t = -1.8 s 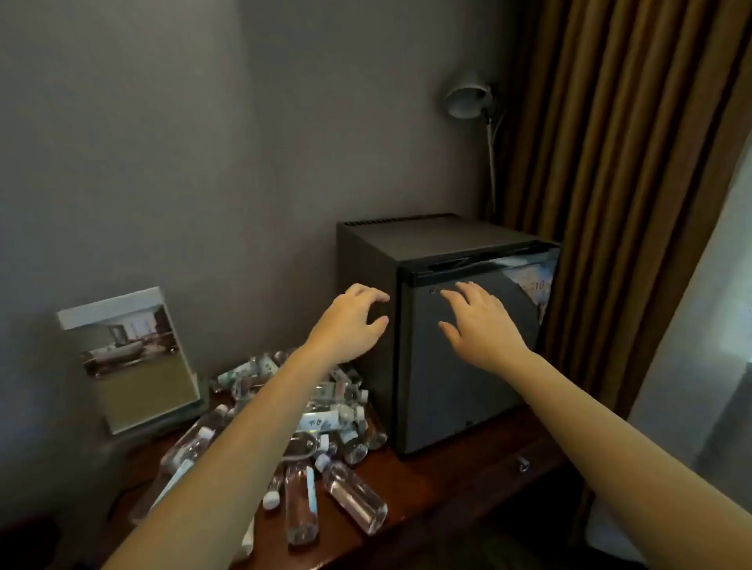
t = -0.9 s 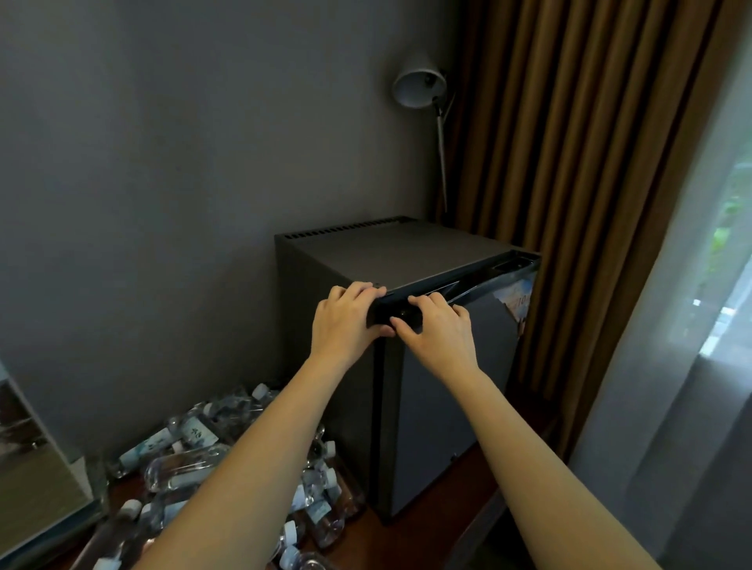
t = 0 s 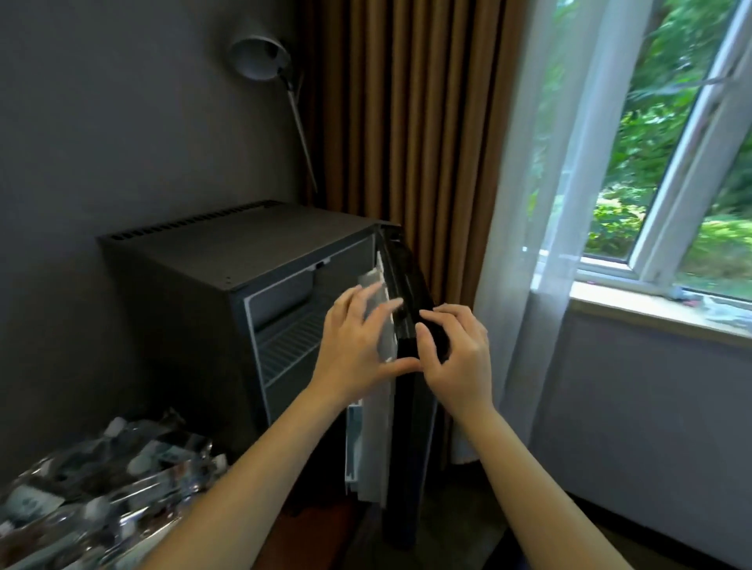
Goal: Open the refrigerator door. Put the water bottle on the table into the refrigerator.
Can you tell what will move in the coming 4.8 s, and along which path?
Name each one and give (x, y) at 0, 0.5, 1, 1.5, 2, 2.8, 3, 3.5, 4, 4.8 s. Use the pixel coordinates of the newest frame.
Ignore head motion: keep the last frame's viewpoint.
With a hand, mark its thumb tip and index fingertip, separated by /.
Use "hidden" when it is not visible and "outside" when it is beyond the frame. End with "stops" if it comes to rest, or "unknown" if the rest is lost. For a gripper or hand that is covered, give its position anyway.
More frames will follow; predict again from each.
mini refrigerator door: (397, 382) (455, 363) (476, 330) (476, 310) stops
clear water bottle with blue and white label: (168, 534) (168, 534) (168, 534) (168, 534) (168, 534) (168, 534) (166, 535) (168, 523) (252, 496) (294, 454)
left hand: (424, 361)/(394, 300) (479, 332)/(476, 291) (459, 277)/(451, 241) (440, 275)/(435, 243) (360, 383)/(356, 388) (133, 568)/(116, 546) outside/(108, 545) (134, 554)/(106, 524) (172, 508)/(177, 498) (312, 488)/(286, 471)
right hand: (419, 324)/(419, 313) (567, 313)/(577, 296) (567, 291)/(587, 259) (542, 256)/(559, 235) (384, 338)/(379, 331) (216, 517)/(196, 494) (212, 515)/(191, 492) (208, 517)/(187, 500) (289, 489)/(256, 476) (278, 419)/(279, 408)

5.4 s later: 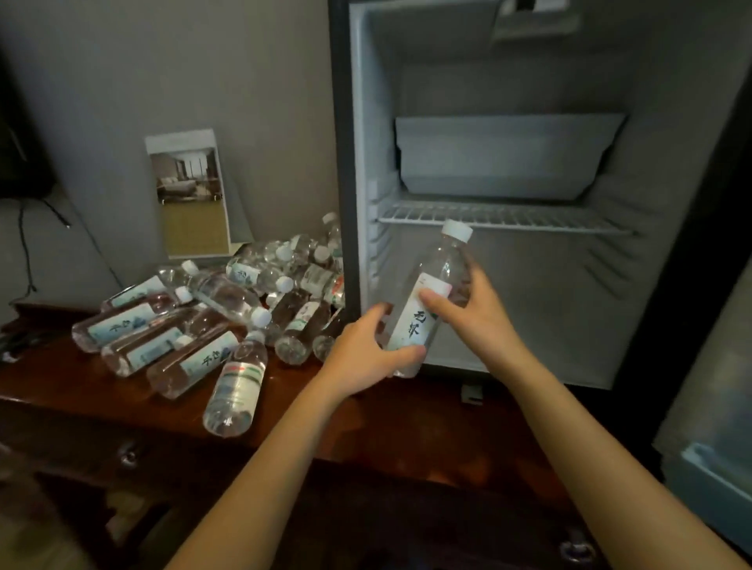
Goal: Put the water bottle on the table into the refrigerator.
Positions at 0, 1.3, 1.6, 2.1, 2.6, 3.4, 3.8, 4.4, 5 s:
clear water bottle with blue and white label: (425, 303) (420, 144) (420, 144) (420, 143) (414, 144) stops
clear water bottle with floral label: (239, 385) (239, 385) (239, 385) (239, 385) (239, 385) (239, 385) (235, 388) (266, 387) (278, 377)
left hand: (428, 349)/(412, 313) (424, 186)/(411, 166) (420, 178)/(409, 163) (410, 196)/(398, 157) (407, 209)/(399, 163) (263, 321)/(275, 321) (218, 368)/(222, 377) (253, 366)/(258, 382) (265, 323)/(272, 334)
right hand: (417, 291)/(445, 242) (406, 172)/(435, 132) (405, 174)/(434, 127) (410, 178)/(435, 134) (408, 180)/(426, 163) (314, 332)/(311, 347) (263, 368)/(264, 365) (240, 388)/(245, 377) (275, 397)/(274, 355)

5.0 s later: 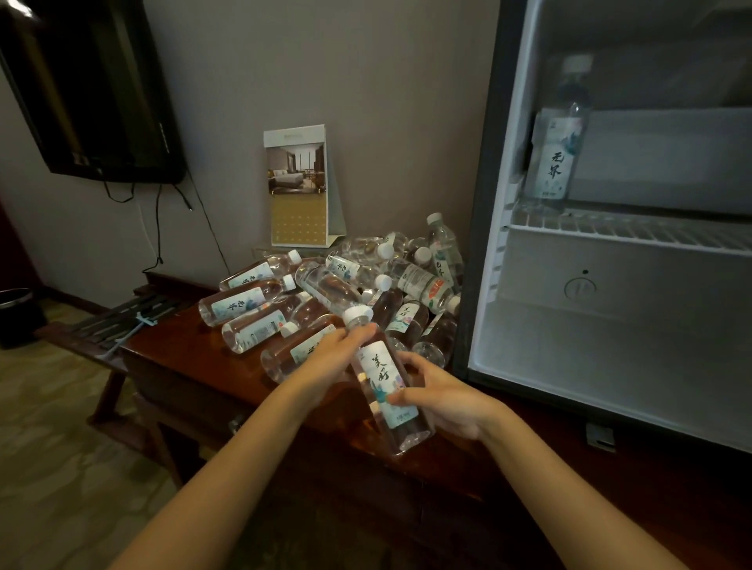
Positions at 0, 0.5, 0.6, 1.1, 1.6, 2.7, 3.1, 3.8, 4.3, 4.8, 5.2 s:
clear water bottle with floral label: (388, 382) (492, 328) (526, 311) (694, 139) (635, 139) (606, 145) stops
clear water bottle with floral label: (404, 324) (404, 324) (404, 324) (404, 324) (404, 324) (404, 324) (403, 328) (402, 334) (395, 345) (433, 276) (566, 219)
left hand: (377, 324)/(380, 335) (521, 282)/(500, 270) (564, 266)/(538, 253) (643, 166)/(642, 146) (619, 207)/(604, 197) (576, 215)/(591, 196) (434, 262)/(444, 256) (409, 348)/(390, 349) (396, 388)/(383, 360) (450, 336)/(422, 289) (590, 299)/(559, 238)
right hand: (385, 403)/(382, 358) (468, 355)/(471, 303) (497, 339)/(503, 287) (637, 159)/(684, 127) (600, 175)/(624, 153) (605, 184)/(630, 160) (474, 286)/(469, 286) (417, 344)/(412, 334) (385, 367)/(415, 313) (422, 307)/(438, 255) (553, 264)/(586, 196)

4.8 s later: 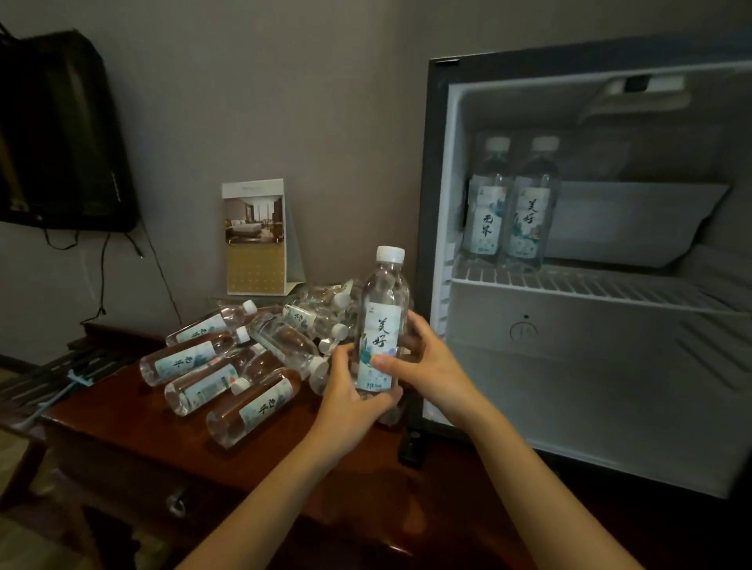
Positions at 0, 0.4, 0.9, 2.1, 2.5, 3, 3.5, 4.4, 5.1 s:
clear water bottle with floral label: (382, 329) (501, 275) (599, 206) (576, 207) stops
clear water bottle with blue and white label: (259, 405) (259, 405) (259, 405) (259, 405) (259, 405) (251, 404) (251, 418) (301, 391) (494, 273)
left hand: (399, 389)/(371, 343) (521, 350)/(490, 294) (619, 270)/(575, 229) (554, 257)/(547, 230) (443, 272)/(460, 261) (285, 385)/(265, 363) (261, 430)/(238, 407) (320, 409)/(300, 377) (500, 305)/(478, 257)
right hand: (371, 362)/(386, 309) (485, 320)/(509, 257) (574, 240)/(613, 191) (579, 244)/(586, 215) (487, 268)/(477, 267) (338, 385)/(329, 385) (300, 416)/(301, 401) (308, 395)/(311, 383) (508, 301)/(525, 252)

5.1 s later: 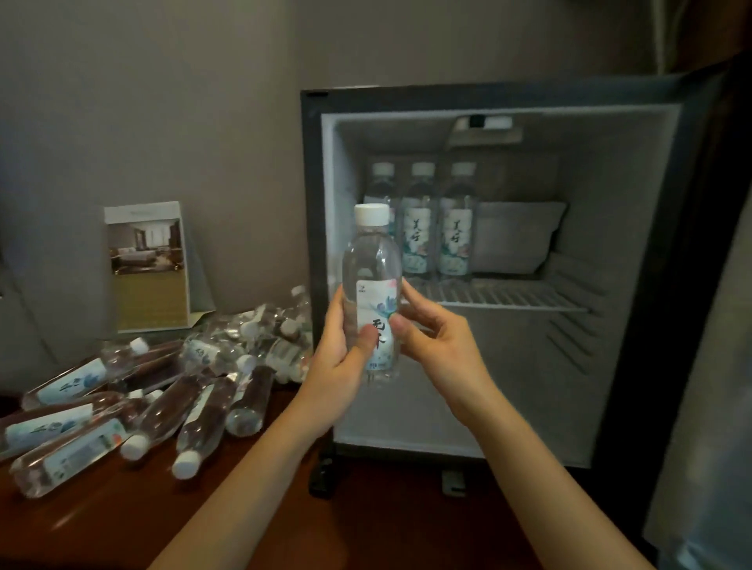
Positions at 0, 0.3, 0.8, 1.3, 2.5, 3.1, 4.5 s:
clear water bottle with blue and white label: (374, 294) (484, 231) (504, 228) (497, 229) stops
clear water bottle with blue and white label: (204, 424) (204, 424) (204, 424) (204, 424) (201, 413) (147, 428) (462, 266)
left hand: (379, 325)/(361, 279) (477, 262)/(460, 224) (476, 263)/(473, 237) (463, 277)/(471, 257) (217, 429)/(179, 424) (126, 389)/(113, 368) (460, 270)/(452, 233)
right hand: (388, 319)/(398, 273) (471, 277)/(501, 213) (486, 272)/(502, 228) (482, 270)/(507, 227) (258, 434)/(247, 439) (198, 444)/(220, 393) (444, 311)/(469, 272)

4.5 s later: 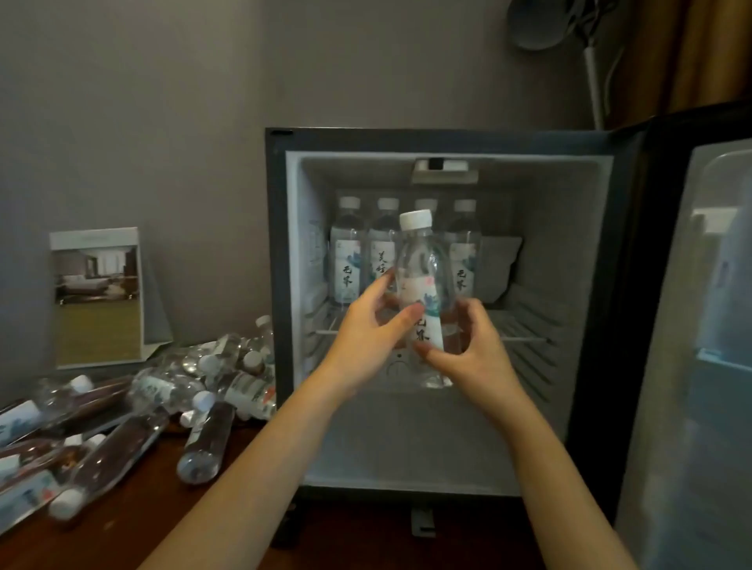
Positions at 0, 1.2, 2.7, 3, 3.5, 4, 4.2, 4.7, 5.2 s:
clear water bottle with blue and white label: (425, 300) (503, 262) (487, 270) stops
clear water bottle with floral label: (258, 451) (258, 451) (258, 451) (250, 473) (223, 497) (194, 499) (191, 500) (202, 498) (255, 476)
left hand: (424, 303)/(416, 267) (466, 315)/(480, 281) (262, 451)/(250, 449) (255, 468)/(238, 464) (210, 569)/(205, 513) outside/(195, 475) outside/(200, 479) outside/(208, 488) (263, 559)/(264, 471)
right hand: (410, 343)/(434, 304) (502, 292)/(510, 268) (273, 494)/(248, 494) (264, 489)/(258, 478) (198, 503)/(267, 460) (174, 542)/(223, 444) (171, 545)/(222, 445) (181, 532)/(234, 451) (235, 522)/(277, 433)

